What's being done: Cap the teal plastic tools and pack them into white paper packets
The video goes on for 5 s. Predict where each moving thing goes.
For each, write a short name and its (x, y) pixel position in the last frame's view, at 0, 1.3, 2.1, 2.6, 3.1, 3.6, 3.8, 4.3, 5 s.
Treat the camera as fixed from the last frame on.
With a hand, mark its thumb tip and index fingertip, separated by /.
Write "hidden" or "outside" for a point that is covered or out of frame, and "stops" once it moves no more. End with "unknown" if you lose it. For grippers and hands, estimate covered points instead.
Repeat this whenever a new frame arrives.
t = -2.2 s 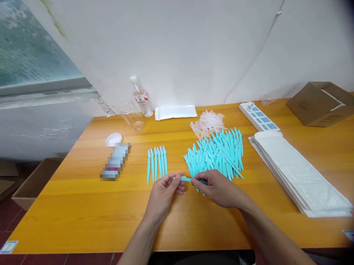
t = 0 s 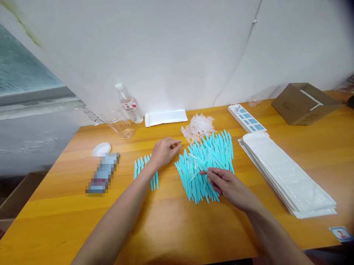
teal plastic tool: (202, 169) (179, 189) (181, 185) (182, 188) (178, 192) (131, 184) (129, 181) (132, 181) (132, 177)
small translucent cap: hidden (160, 191) (162, 186) (162, 189) (168, 191) (127, 166) (127, 164) (133, 165) (133, 164)
left hand: (182, 148)/(184, 145) (162, 189)/(163, 185) (155, 193)/(155, 189) (156, 195)/(157, 191) (165, 196)/(166, 189) (133, 179)/(134, 180) (127, 174)/(127, 176) (132, 175)/(131, 177) (189, 157)/(186, 160)
right hand: (205, 170)/(200, 179) (187, 190)/(186, 202) (189, 187)/(190, 199) (190, 188)/(192, 201) (185, 193)/(186, 205) (164, 212)/(174, 227) (165, 220)/(170, 232) (167, 220)/(169, 231) (182, 207)/(184, 217)

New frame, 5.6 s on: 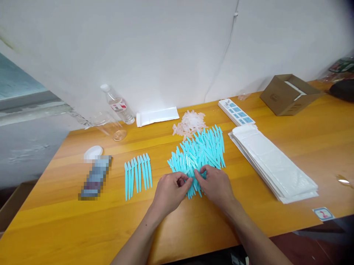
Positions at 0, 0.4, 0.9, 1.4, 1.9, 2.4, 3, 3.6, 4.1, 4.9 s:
teal plastic tool: hidden (202, 165) (197, 161) (171, 182) (170, 190) (160, 197) (124, 183) (124, 178) (123, 177) (123, 181)
small translucent cap: hidden hidden (173, 128) (154, 178) (156, 189) (146, 190) (123, 168) stops
left hand: (192, 178)/(190, 186) (174, 149)/(172, 153) (172, 136)/(172, 132) (147, 180)/(149, 177) (150, 192)/(152, 188) (153, 197)/(157, 196) (121, 176)/(122, 178) (132, 177)/(124, 173) (128, 178)/(122, 175) (130, 194)/(130, 188)
right hand: (197, 170)/(201, 174) (202, 166)/(203, 168) (201, 166)/(203, 172) (177, 185)/(180, 192) (176, 195)/(179, 201) (161, 205)/(164, 214) (160, 219)/(163, 225) (161, 219)/(164, 224) (162, 220)/(165, 225) (245, 151)/(269, 144)

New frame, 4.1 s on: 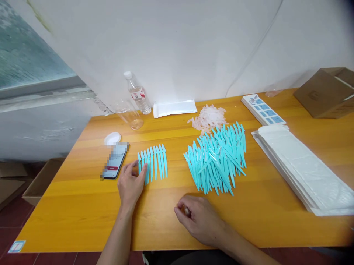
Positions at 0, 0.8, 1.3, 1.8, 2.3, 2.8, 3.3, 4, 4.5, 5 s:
teal plastic tool: (145, 160) (145, 160) (145, 160) (145, 160) (145, 160) (145, 160) (145, 160) (145, 160) (145, 160) (145, 168)
teal plastic tool: (143, 161) (143, 161) (143, 161) (143, 161) (143, 161) (143, 161) (143, 161) (139, 171) (187, 228) hidden
teal plastic tool: (139, 164) (139, 168) (139, 168) (139, 168) (139, 168) (138, 171) (167, 206) hidden hidden hidden
white paper packet: (306, 167) (306, 167) (303, 156) (235, 222) (218, 219) (208, 206) (195, 203) (200, 209) (197, 213) (200, 211)
small translucent cap: (139, 155) (138, 156) (138, 156) (138, 156) (138, 156) (139, 157) (153, 201) hidden hidden hidden
left hand: (145, 165)/(139, 162) (149, 181)/(148, 175) (176, 187)/(174, 177) (205, 210)/(207, 199) (174, 201)/(172, 186) (140, 169)/(137, 172) (157, 224)/(157, 215) (141, 166)/(137, 171) (165, 236)/(164, 217) (149, 165)/(146, 168)
right hand: (178, 209)/(180, 214) (273, 152)/(303, 147) (282, 154)/(306, 137) (208, 223)/(215, 185) (204, 219)/(198, 183) (203, 214)/(197, 174) (190, 216)/(199, 167) (199, 220)/(198, 174) (195, 225)/(205, 174) unknown

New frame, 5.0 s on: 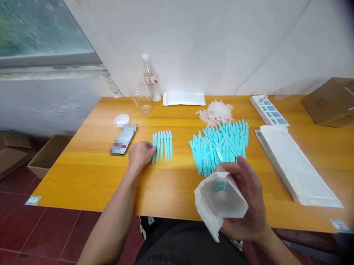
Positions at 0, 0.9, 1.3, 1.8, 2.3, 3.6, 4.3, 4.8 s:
teal plastic tool: (162, 146) (162, 146) (162, 146) (162, 146) (162, 146) (165, 145) (147, 157) hidden
white paper packet: (206, 182) (209, 183) (206, 181) (205, 179) (207, 179) (208, 179) (208, 175) (206, 179)
left hand: (158, 147)/(154, 149) (158, 146)/(154, 149) (154, 148)/(153, 152) (167, 165)/(167, 159) (157, 146)/(155, 148) (167, 143)/(161, 146) (155, 158)/(153, 159) (167, 144)/(164, 147)

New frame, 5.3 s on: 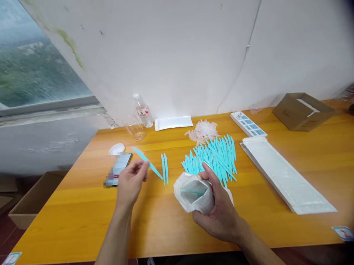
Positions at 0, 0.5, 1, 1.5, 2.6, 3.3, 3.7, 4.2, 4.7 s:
white paper packet: (199, 194) (198, 196) (198, 198) (198, 198) (199, 197) (193, 198) (165, 157) (176, 119) (176, 120)
left hand: (149, 166)/(150, 171) (160, 165)/(158, 168) (162, 167)/(159, 171) (160, 167)/(158, 171) (172, 161)/(167, 165) (205, 238)/(163, 171) (150, 151)/(141, 139) (169, 114)/(161, 111) (187, 179)/(186, 186)
right hand: (198, 206)/(203, 167) (199, 211)/(204, 170) (199, 210)/(201, 170) (199, 211)/(200, 170) (200, 210)/(205, 169) (187, 216)/(210, 165) (193, 207)/(218, 176) (217, 181)/(230, 165) (220, 196)/(218, 188)

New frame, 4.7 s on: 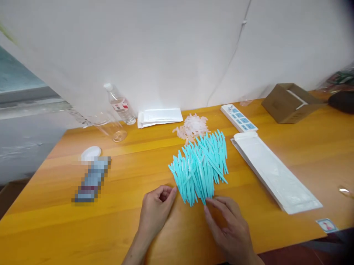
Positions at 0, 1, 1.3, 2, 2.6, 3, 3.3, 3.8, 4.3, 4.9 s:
teal plastic tool: hidden (187, 194) (187, 193) (198, 168) (190, 169) (174, 185) (174, 188) (170, 194) (139, 176) (138, 174)
small translucent cap: hidden hidden hidden hidden (163, 151) (149, 186) (153, 186) (156, 196) (136, 160) (142, 158)
left hand: (175, 190)/(174, 197) (176, 176)/(175, 184) (177, 176)/(176, 180) (172, 142)/(173, 141) (164, 153)/(165, 148) (148, 187)/(149, 180) (151, 188)/(154, 184) (156, 194)/(161, 195) (144, 165)/(142, 166) (162, 178)/(157, 179)
right hand: (213, 208)/(210, 199) (183, 194)/(183, 189) (184, 194)/(185, 192) (200, 172)/(196, 176) (197, 173)/(193, 172) (181, 187)/(179, 186) (181, 190)/(179, 188) (179, 194)/(177, 194) (169, 199)/(171, 198) (183, 188)/(183, 186)

